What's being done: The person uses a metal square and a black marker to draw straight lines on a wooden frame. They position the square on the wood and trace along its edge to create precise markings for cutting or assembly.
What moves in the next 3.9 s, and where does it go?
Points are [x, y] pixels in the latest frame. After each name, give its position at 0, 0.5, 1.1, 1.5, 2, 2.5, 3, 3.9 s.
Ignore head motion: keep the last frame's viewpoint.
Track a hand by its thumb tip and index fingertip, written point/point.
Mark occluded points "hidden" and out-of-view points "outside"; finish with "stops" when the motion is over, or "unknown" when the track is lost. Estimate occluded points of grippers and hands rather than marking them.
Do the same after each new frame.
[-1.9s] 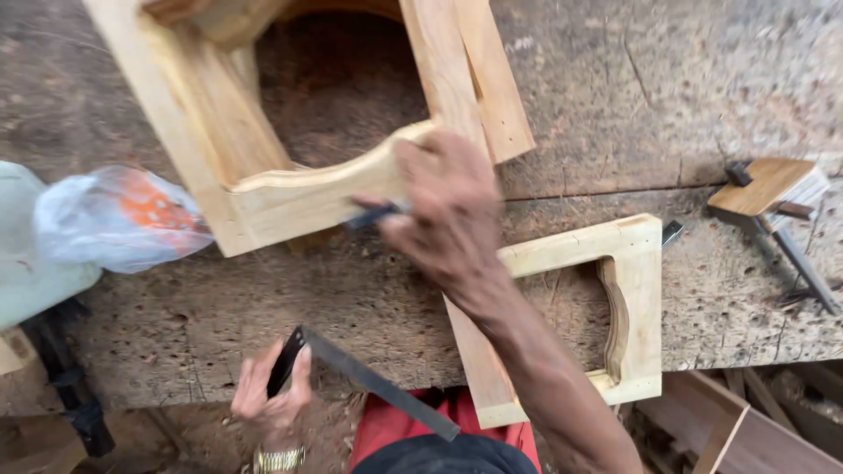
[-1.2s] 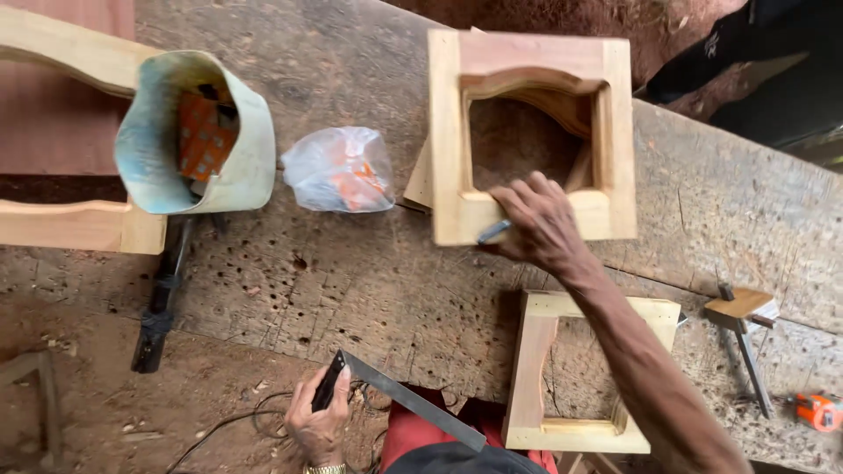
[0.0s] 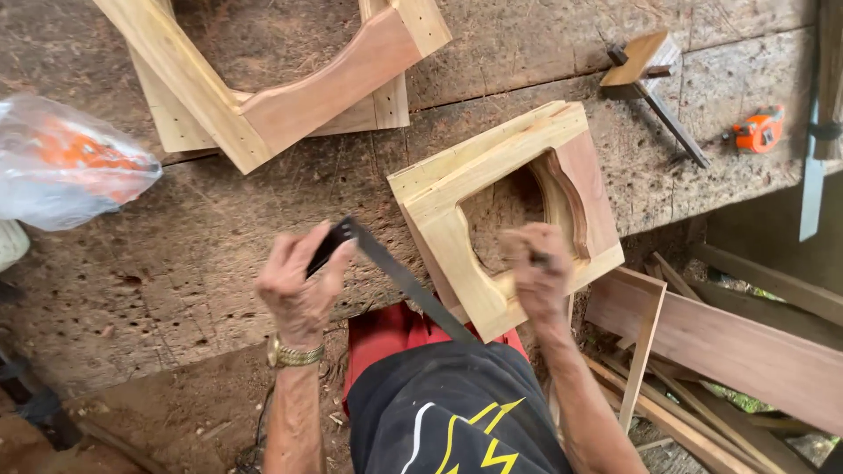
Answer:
metal try square with black handle: [374, 253] [453, 213] [464, 194] [466, 192] [467, 189] [467, 189] [471, 193] [519, 159]
pen with black cap: [537, 257] [533, 247] [513, 213] [511, 208] [510, 206] [513, 206] [580, 190] [565, 182]
left hand: [351, 243]/[326, 223] [433, 213]/[414, 188] [450, 192]/[439, 165] [452, 191]/[441, 163] [451, 189]/[441, 163] [451, 190]/[442, 163] [453, 190]/[444, 163] [501, 162]/[495, 131]
right hand: [504, 244]/[506, 235] [521, 231]/[521, 225] [484, 199]/[494, 193] [482, 195]/[495, 189] [482, 193]/[494, 189] [482, 192]/[495, 191] [547, 171]/[554, 171] [536, 167]/[550, 162]

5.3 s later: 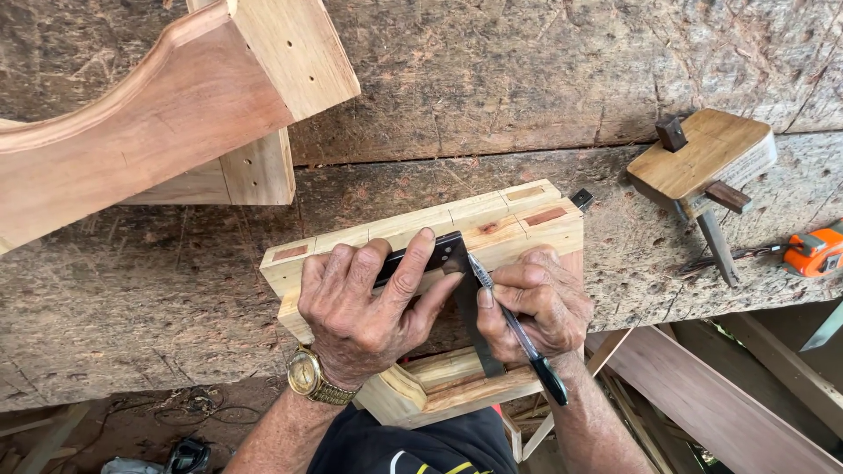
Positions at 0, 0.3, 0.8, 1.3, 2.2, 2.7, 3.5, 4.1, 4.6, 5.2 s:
metal try square with black handle: [460, 274] [458, 281] [234, 431] [164, 458] [67, 440] [74, 362] [473, 398] [521, 373] [509, 345] [507, 337]
pen with black cap: [518, 329] [521, 338] [162, 330] outside outside [429, 314] [583, 320] [656, 461] [564, 398] [564, 393]
wooden frame with a pinkish rail: [99, 66] [99, 66] [99, 66] outside [468, 339] [467, 323] [453, 359] [470, 365] stops
left hand: [451, 277]/[429, 232] [448, 281]/[426, 237] [191, 421]/[135, 414] [112, 465]/[86, 455] [1, 441]/[28, 421] [12, 373]/[29, 349] [441, 384]/[420, 362] [501, 350]/[495, 324] [488, 331]/[487, 301] [485, 328]/[485, 297]
right hand: [486, 285]/[506, 297] [487, 288]/[507, 302] [196, 280]/[56, 212] outside [310, 471]/[342, 462] [377, 314]/[421, 318] [531, 325]/[593, 324] outside/[625, 402] [535, 352]/[556, 357] [525, 340]/[550, 357]

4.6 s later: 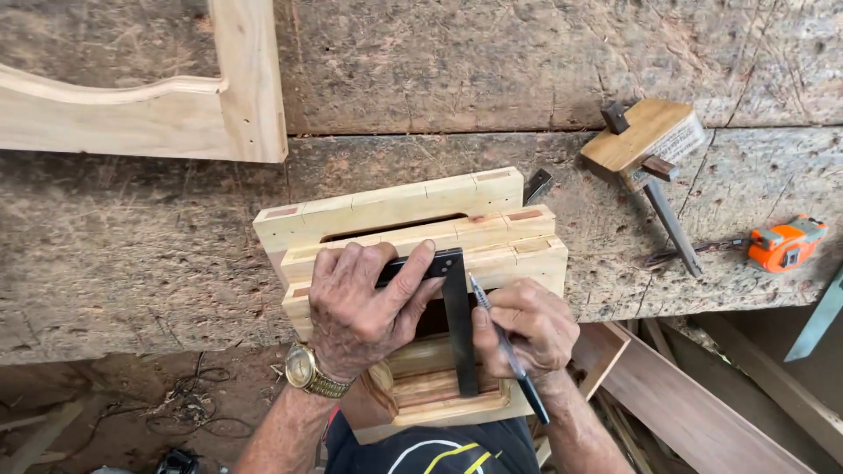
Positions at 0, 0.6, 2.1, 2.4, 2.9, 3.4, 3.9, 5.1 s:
metal try square with black handle: [454, 292] [453, 286] [332, 309] [339, 305] [355, 298] [355, 294] [354, 297] [179, 406]
pen with black cap: [508, 349] [509, 344] [408, 376] [394, 374] [409, 359] [406, 354] [410, 361] outside
pale wooden frame: [119, 33] [119, 33] [119, 33] [119, 33] [119, 33] [119, 33] [119, 33] [3, 64]
left hand: [437, 283]/[430, 243] [436, 281]/[430, 241] [316, 286]/[293, 257] [334, 293]/[316, 255] [343, 288]/[333, 246] [344, 287]/[332, 247] [343, 288]/[331, 248] [151, 412]/[171, 390]
right hand: [483, 304]/[502, 308] [475, 294]/[496, 309] [378, 323]/[392, 334] [371, 317]/[382, 331] [382, 301]/[397, 314] [381, 298]/[396, 313] [384, 300]/[398, 316] outside

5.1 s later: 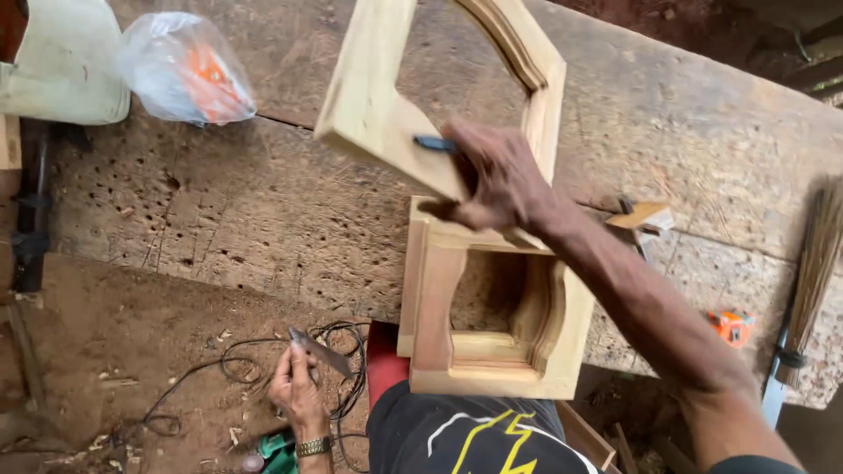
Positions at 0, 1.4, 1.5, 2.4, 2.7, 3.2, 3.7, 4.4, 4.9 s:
metal try square with black handle: [314, 349] [502, 269] [551, 244] [573, 218] stops
pen with black cap: [437, 144] [680, 314] [692, 296] [602, 267] [600, 265] stops
pale wooden frame: [454, 99] [511, 296] stops
left hand: [300, 343]/[306, 338] [480, 237]/[473, 212] [537, 224]/[531, 200] [558, 217]/[564, 188] [553, 217]/[560, 187] stops
right hand: [419, 206]/[443, 155] [639, 296]/[628, 304] [707, 277]/[656, 287] [578, 248]/[594, 247] [577, 247]/[591, 247] stops

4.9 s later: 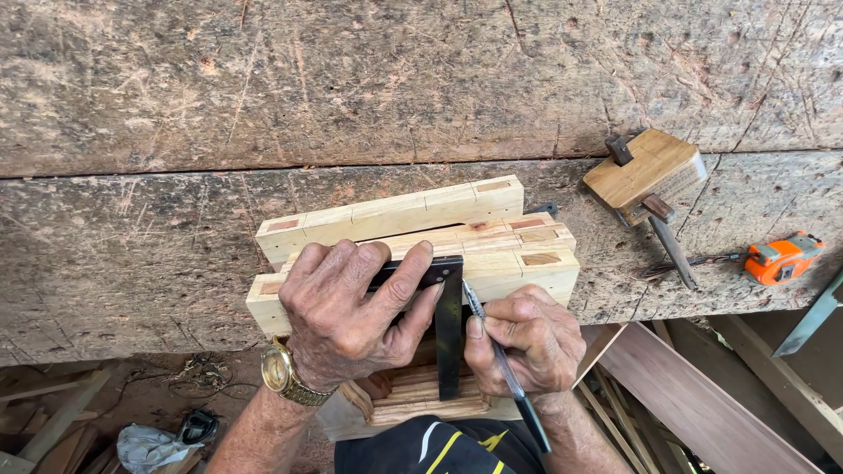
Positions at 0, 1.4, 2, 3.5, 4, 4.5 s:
metal try square with black handle: [450, 298] [301, 322] [309, 316] stops
pen with black cap: [506, 367] [375, 396] [379, 384] stops
left hand: [430, 285]/[426, 245] [296, 309]/[274, 267] [299, 293]/[278, 262] stops
right hand: [474, 314]/[496, 329] [348, 336]/[362, 349] [352, 327]/[364, 340] [350, 329]/[365, 345] [347, 331]/[364, 349] [346, 325]/[363, 343]

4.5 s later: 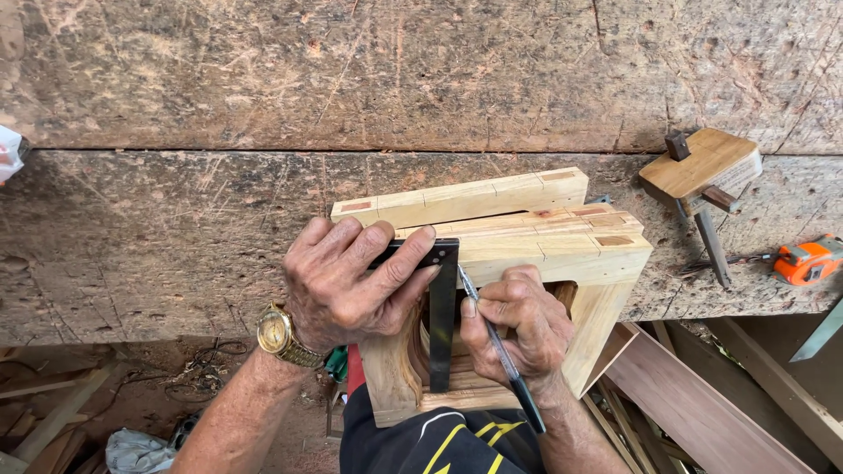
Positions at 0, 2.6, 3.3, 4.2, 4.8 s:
metal try square with black handle: [444, 283] outside outside outside outside
pen with black cap: [501, 349] outside outside outside outside
left hand: [427, 266]/[430, 230] outside outside outside outside/[179, 453]
right hand: [466, 297]/[490, 310] outside outside outside outside/[493, 450]

